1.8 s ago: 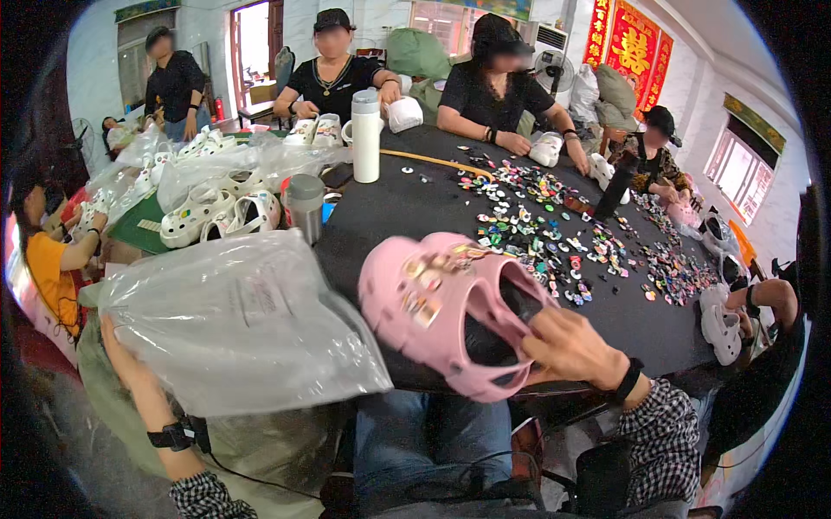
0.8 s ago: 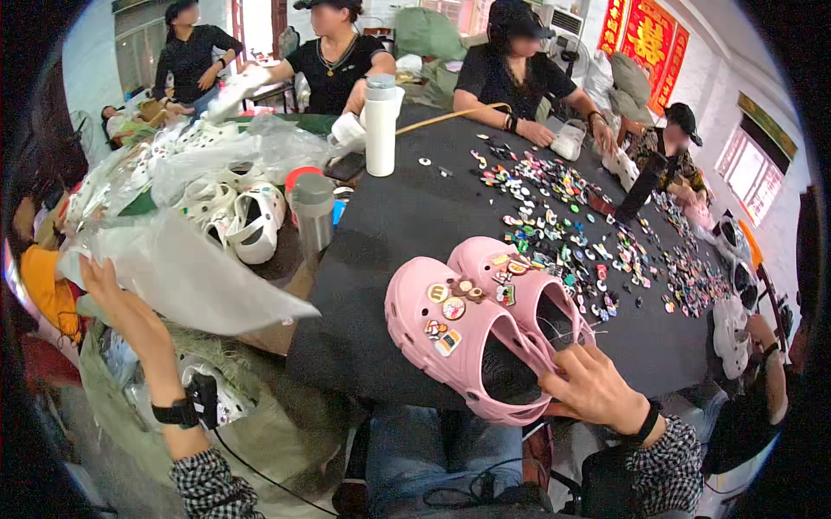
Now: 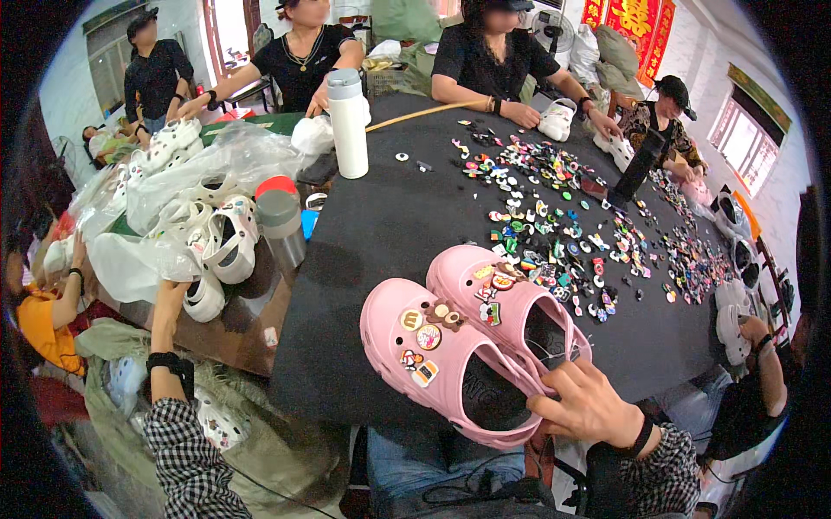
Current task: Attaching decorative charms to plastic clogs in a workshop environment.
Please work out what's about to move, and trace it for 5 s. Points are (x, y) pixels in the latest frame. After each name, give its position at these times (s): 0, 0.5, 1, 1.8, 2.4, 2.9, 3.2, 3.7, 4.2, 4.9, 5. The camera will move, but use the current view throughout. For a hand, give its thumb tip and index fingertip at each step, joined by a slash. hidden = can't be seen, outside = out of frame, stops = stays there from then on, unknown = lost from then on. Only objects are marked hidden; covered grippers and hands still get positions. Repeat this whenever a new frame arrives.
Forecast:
clear plastic bag: (136, 266) (118, 266) stops
pink clog with bear and round M charm: (435, 357) (403, 340) (390, 355) (411, 377) (414, 387) (419, 384) (417, 378) (416, 365) (414, 362) (427, 365) (426, 366)
pink clog with bear and yellow word charm: (504, 309) (497, 324) (485, 341) (502, 329) stops
rectangular white and orange charm: (425, 374) (371, 311) (378, 345) (388, 393) (406, 416) (408, 412) (436, 454) hidden hidden hidden hidden
small red cartoon figure charm: (410, 359) (367, 296) (373, 329) (384, 377) (404, 396) (408, 394) (426, 393) hidden hidden hidden hidden
round white and pink charm: (428, 337) (394, 279) (401, 318) (413, 375) (439, 394) (441, 396) hidden hidden hidden hidden hidden
left hand: (187, 276)/(187, 269) (246, 353)/(247, 323) (377, 377)/(345, 316) (373, 445)/(382, 401) (429, 458)/(434, 412) (395, 422)/(424, 389) (413, 425)/(435, 395) (404, 444)/(411, 402) (394, 443)/(396, 409) (374, 442)/(411, 400) (377, 445)/(408, 400)
right hand: (543, 424)/(535, 408) (472, 443)/(487, 415) (481, 445)/(474, 408) (439, 446)/(426, 421) (468, 437)/(454, 423) (457, 458)/(457, 437) (456, 468)/(459, 454) (423, 451)/(415, 435) (408, 468)/(406, 454) (415, 464)/(416, 453) (414, 464)/(418, 453)

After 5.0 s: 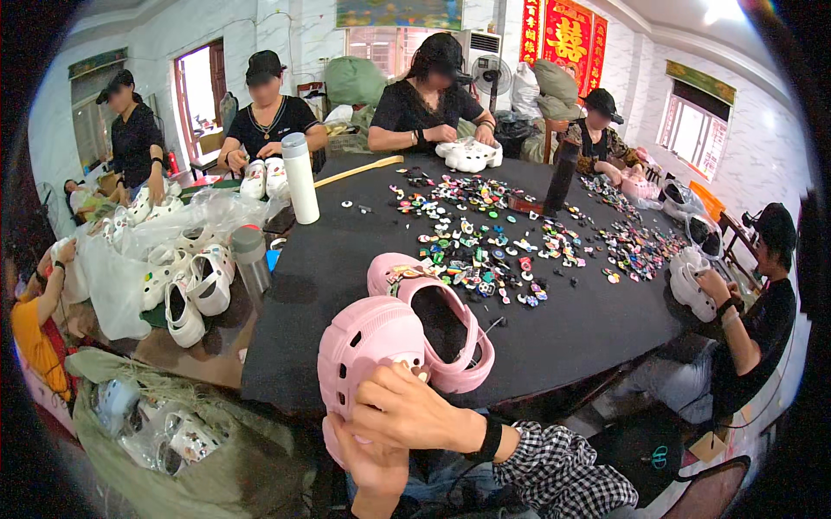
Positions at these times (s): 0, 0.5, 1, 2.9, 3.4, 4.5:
pink clog with bear and round M charm: (367, 350) (351, 357) (365, 364) (328, 347) (313, 323) (313, 330)
round white and pink charm: hidden (367, 376) (384, 379) hidden hidden hidden
left hand: (330, 420)/(359, 387) (341, 416)/(351, 388) (364, 406)/(368, 378) (338, 391)/(327, 375) (306, 353)/(312, 334) (470, 381)/(451, 360)
right hand: (360, 431)/(361, 417) (356, 420)/(374, 410) (492, 254)/(497, 247) (447, 332)/(464, 324) (462, 255)/(468, 247) (396, 302)/(392, 292)

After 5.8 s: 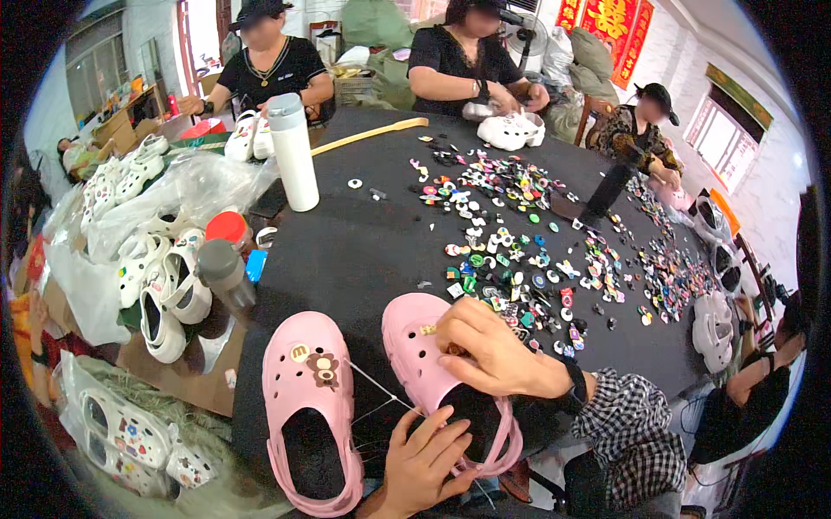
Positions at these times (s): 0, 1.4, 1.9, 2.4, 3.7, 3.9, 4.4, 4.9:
left hand: (485, 471)/(469, 439) (449, 460)/(441, 453) (445, 467)/(439, 445) (443, 469)/(429, 437) (430, 490)/(410, 448) stops
right hand: (437, 357)/(449, 349) (650, 258)/(652, 251) (701, 358)/(707, 348) (656, 226)/(659, 217) (524, 315)/(518, 292) (551, 293)/(547, 277) (545, 288)/(541, 283) (566, 281)/(563, 275)

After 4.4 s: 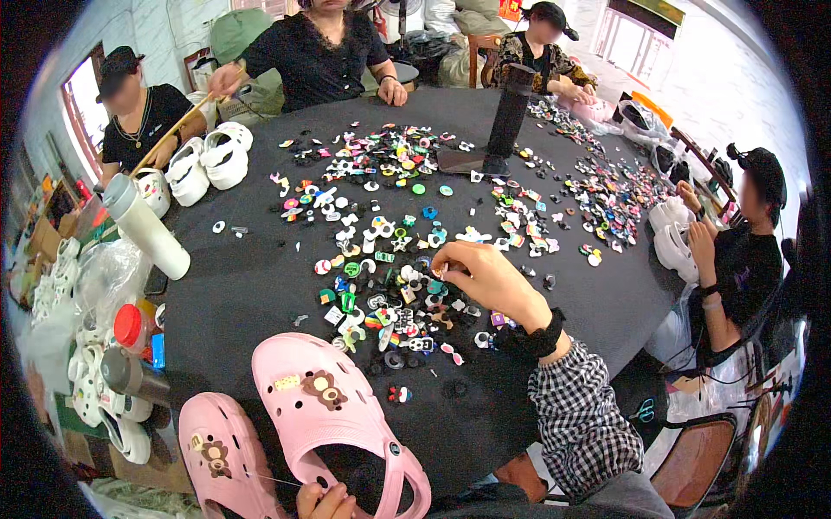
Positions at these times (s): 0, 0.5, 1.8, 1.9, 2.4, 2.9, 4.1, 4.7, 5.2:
pink clog with bear and yellow word charm: (334, 422) (332, 421) (335, 422) (334, 423) (337, 422) (335, 421) (330, 432) (353, 470) (353, 468)
round yellow and red charm: hidden hidden hidden hidden hidden (452, 290) (455, 279) (464, 414) (449, 467)
left hand: outside/(347, 497) outside/(347, 498) outside/(349, 496) outside/(347, 498) outside/(348, 495) outside/(357, 492) (411, 506)/(392, 483) outside outside
right hand: (446, 272)/(441, 267) (467, 259)/(461, 253) (451, 288)/(450, 274) (451, 290)/(453, 274) (453, 287)/(452, 269) (457, 281)/(458, 273) (458, 267)/(457, 258) (455, 397)/(442, 395) (443, 449)/(419, 440)

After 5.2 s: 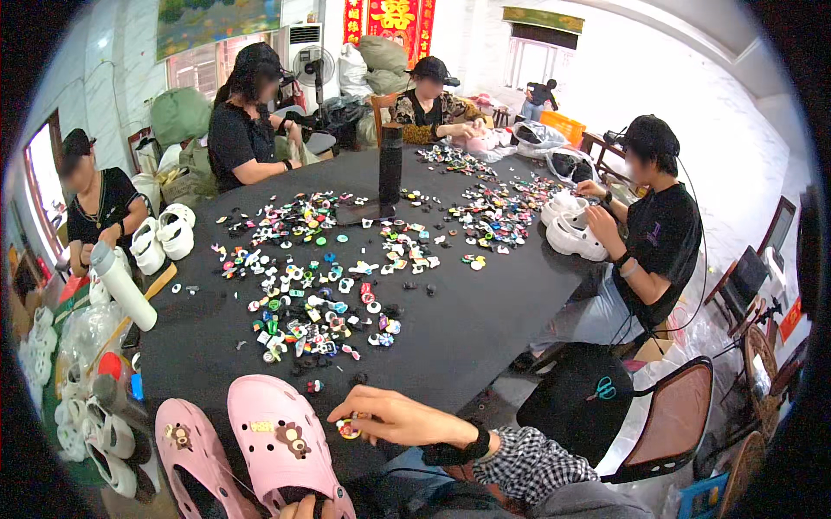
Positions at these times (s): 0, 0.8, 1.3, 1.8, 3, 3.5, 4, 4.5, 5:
pink clog with bear and yellow word charm: (283, 444) (274, 457) (299, 456) (305, 470) (324, 470) (326, 470) (324, 468) (325, 465) (331, 469)
round yellow and red charm: (348, 428) (357, 417) (355, 402) (359, 401) (349, 431) stops
red and white lettered charm: hidden hidden hidden hidden (365, 508) (390, 474) (358, 503) (329, 508) (333, 509)
left hand: outside/(323, 506) (277, 517)/(276, 476) (294, 515)/(303, 482) (297, 516)/(307, 488) (336, 513)/(318, 483) (309, 517)/(313, 484) (315, 513)/(316, 481) (325, 514)/(322, 479) (338, 508)/(335, 482)
right hand: (351, 424)/(331, 418) (371, 417)/(359, 405) (366, 405)/(359, 390) (367, 398)/(366, 378) (370, 511)/(360, 509) (390, 475)/(387, 465) (361, 503)/(353, 492) (332, 505)/(328, 498) (334, 508)/(333, 502)

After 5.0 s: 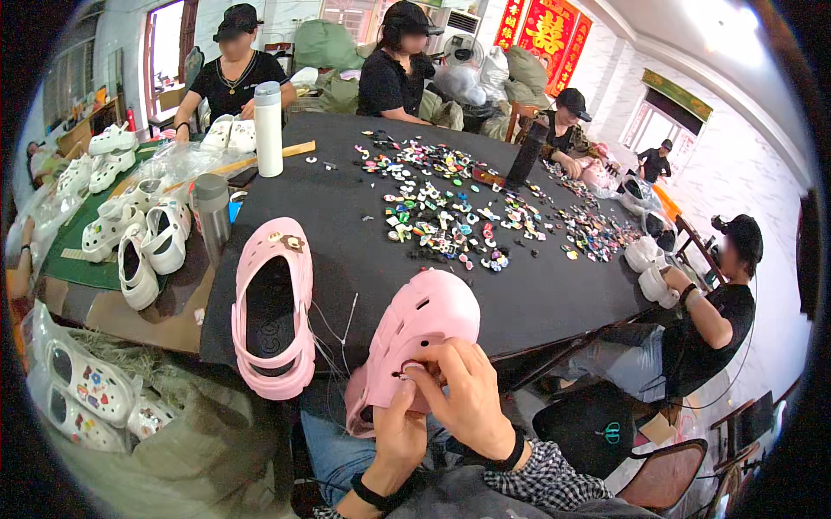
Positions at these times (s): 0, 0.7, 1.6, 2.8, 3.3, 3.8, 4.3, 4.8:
pink clog with bear and yellow word charm: (418, 340) (406, 355) (404, 358) (406, 365) (408, 361) (406, 357) (397, 336) (413, 309)
red and white lettered charm: (413, 368) (415, 378) (410, 384) (386, 387) (386, 381) (374, 377) (356, 346) (382, 307)
left hand: (401, 382)/(408, 358) (407, 384)/(397, 357) (403, 394)/(386, 372) (410, 414)/(406, 399) (417, 417)/(408, 401) (416, 415)/(408, 402) (398, 392)/(398, 395) (424, 380)/(420, 358)
right hand: (411, 370)/(421, 357) (427, 375)/(417, 324) (423, 379)/(395, 341) (391, 388)/(386, 355) (463, 299)/(452, 286) (463, 308)/(464, 299) (435, 395)/(444, 350) (424, 387)/(452, 323)

